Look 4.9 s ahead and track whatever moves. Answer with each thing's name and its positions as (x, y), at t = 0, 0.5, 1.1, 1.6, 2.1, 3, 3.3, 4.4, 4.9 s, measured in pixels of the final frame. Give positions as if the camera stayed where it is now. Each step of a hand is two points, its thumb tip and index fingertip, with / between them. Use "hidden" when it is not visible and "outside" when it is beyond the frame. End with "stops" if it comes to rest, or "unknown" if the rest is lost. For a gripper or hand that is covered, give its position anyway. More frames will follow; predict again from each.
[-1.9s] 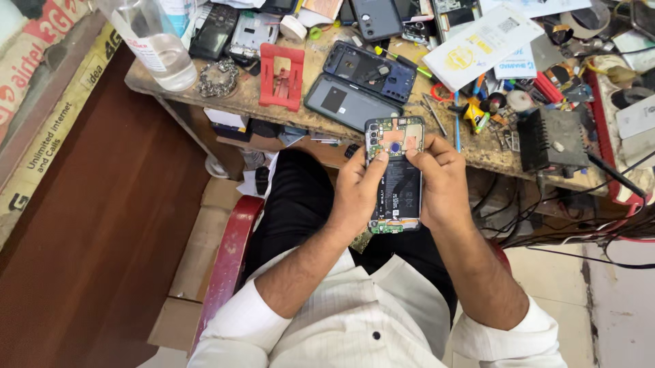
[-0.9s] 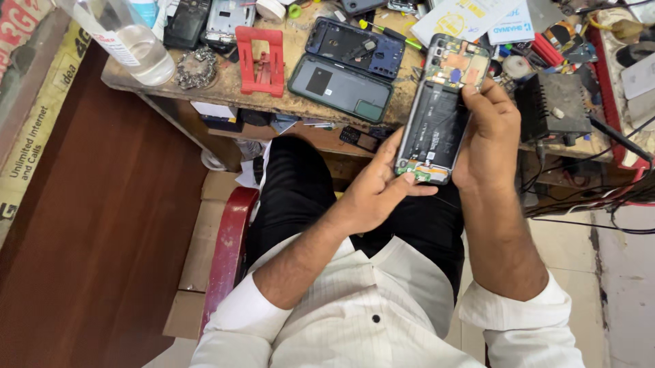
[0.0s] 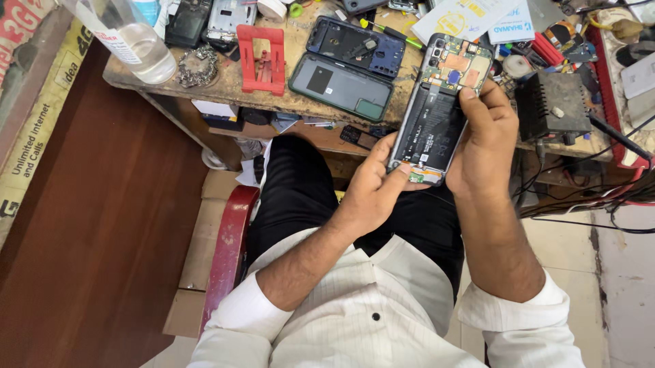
smartphone with exposed back and printed screen film: (439, 109) (434, 101) (414, 98) (388, 103) (378, 111) (351, 102) (340, 111) (337, 121) (335, 121)
left hand: (407, 164)/(413, 134) (401, 159)/(407, 125) (398, 142)/(402, 92) (386, 122)/(374, 79) (370, 118)/(361, 75) (320, 94)/(371, 89) (316, 99)/(362, 96) (299, 103)/(347, 99) (297, 106)/(341, 102)
right hand: (465, 91)/(460, 78) (457, 83)/(453, 72) (432, 79)/(430, 69) (397, 89)/(397, 75) (383, 100)/(388, 77) (353, 145)/(357, 89) (347, 170)/(345, 101) (352, 175)/(354, 87) (343, 169)/(326, 134)

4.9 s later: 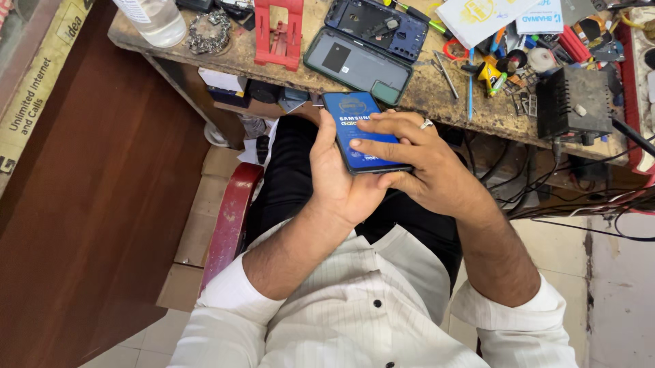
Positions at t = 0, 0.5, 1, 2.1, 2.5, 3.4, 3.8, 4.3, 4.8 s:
smartphone with exposed back and printed screen film: (366, 132) (385, 115) (404, 120) (398, 113) (407, 99) (409, 103) (408, 102) (400, 92) outside
left hand: (319, 109)/(374, 108) (343, 101)/(406, 98) (367, 126)/(413, 117) (357, 109)/(406, 105) (367, 97)/(414, 94) (375, 99)/(415, 96) (376, 98)/(415, 95) (366, 86)/(411, 88) outside
right hand: (375, 192)/(355, 148) (391, 204)/(398, 113) (384, 190)/(404, 106) (379, 177)/(391, 101) (387, 161)/(401, 84) (394, 162)/(405, 85) (394, 160)/(405, 84) (391, 151)/(407, 75) (416, 54)/(418, 43)

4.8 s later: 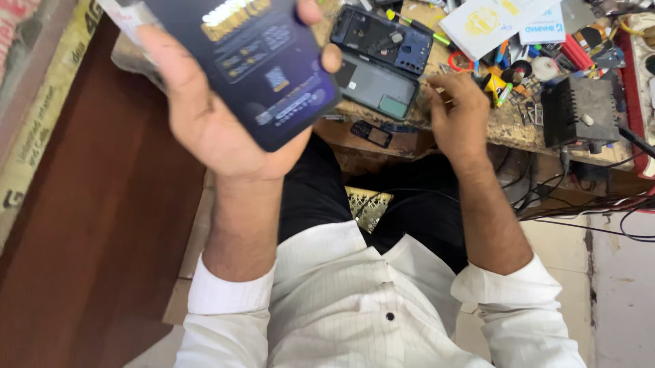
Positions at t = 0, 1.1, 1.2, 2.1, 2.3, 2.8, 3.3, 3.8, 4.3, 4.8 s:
smartphone with exposed back and printed screen film: (237, 31) hidden hidden hidden hidden outside outside (179, 18) (218, 44) (229, 53)
right hand: (428, 90)/(430, 78) (413, 13)/outside (401, 19)/outside (427, 30)/(410, 27) (427, 32)/(419, 31) (395, 62)/(396, 40) (393, 67)/(392, 52) (392, 71)/(387, 61) (380, 76)/(380, 64) (378, 80)/(384, 70)

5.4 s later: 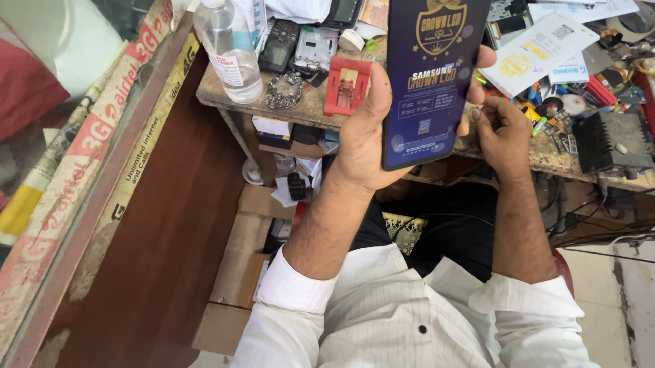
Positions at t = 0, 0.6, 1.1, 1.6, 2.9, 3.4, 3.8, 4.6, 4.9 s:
smartphone with exposed back and printed screen film: (432, 67) (428, 83) (413, 95) (413, 64) (381, 13) (377, 20) (364, 3) outside outside
left hand: (367, 70)/(450, 55) (370, 88)/(444, 75) (363, 103)/(429, 90) (370, 63)/(424, 37) (336, 32)/outside (333, 38)/(391, 1) (318, 24)/outside (321, 19)/outside (330, 7)/outside
right hand: (474, 107)/(481, 96) (468, 113)/(471, 105) (455, 118)/(459, 110) (467, 97)/(470, 88) (521, 96)/(512, 97) (499, 78)/(506, 94) (488, 141)/(506, 159) (457, 246)/(474, 286) (446, 244)/(481, 282)

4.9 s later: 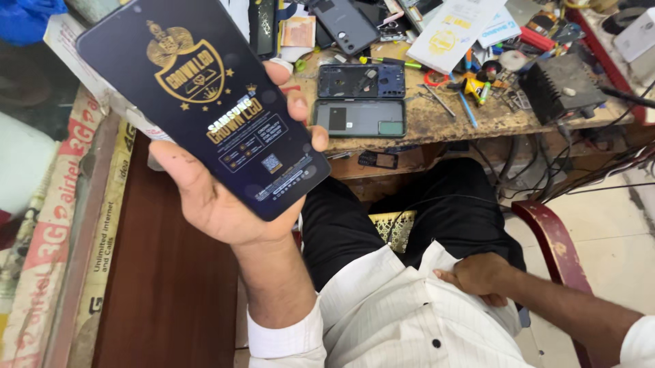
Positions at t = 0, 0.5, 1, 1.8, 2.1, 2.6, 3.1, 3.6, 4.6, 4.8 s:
smartphone with exposed back and printed screen film: (210, 100) (192, 97) (332, 112) (367, 119) (371, 120) (381, 117) (376, 117) (368, 111) (402, 106) (446, 106)
left hand: (152, 152)/(236, 83) (108, 152)/(220, 71) (261, 134)/(352, 77) (307, 139)/(383, 96) (315, 133)/(387, 97) (325, 129)/(395, 99) (322, 127)/(391, 96) (314, 120)/(383, 91) (354, 106)/(418, 87) (393, 115)/(455, 108)
right hand: (435, 269)/(484, 300) (439, 274)/(476, 294) (460, 278)/(495, 303) (479, 262)/(494, 272) (475, 261)/(490, 270) (474, 261)/(490, 269) (472, 258)/(489, 268) (468, 257)/(486, 265) (458, 241)/(452, 228) (491, 187)/(488, 132)

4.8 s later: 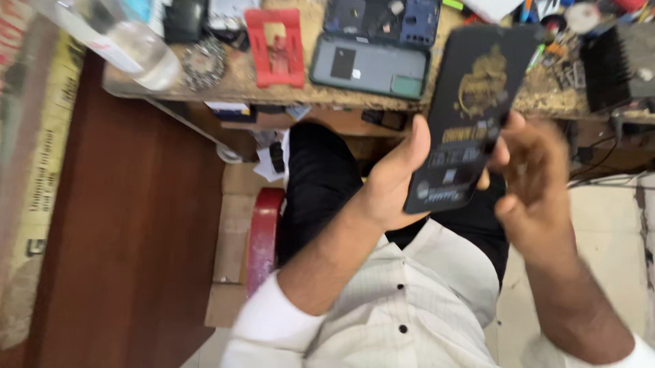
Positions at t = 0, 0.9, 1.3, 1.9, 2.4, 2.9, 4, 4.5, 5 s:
smartphone with exposed back and printed screen film: (468, 123) (400, 156) (402, 162) (404, 157) (381, 153) (383, 155) (377, 151) (373, 150) (358, 151)
left hand: (409, 123)/(477, 123) (358, 145)/(419, 155) (360, 147)/(421, 157) (367, 145)/(427, 154) (342, 144)/(402, 152) (342, 150)/(397, 161) (338, 141)/(398, 145) (330, 141)/(392, 143) (309, 142)/(378, 144)
right hand: (490, 206)/(504, 147) (418, 151)/(408, 139) (431, 138)/(420, 157) (448, 111)/(422, 125) (400, 173)/(389, 132) (401, 165)/(388, 141) (402, 163)/(387, 138) (383, 189)/(381, 131) (369, 180)/(370, 133)

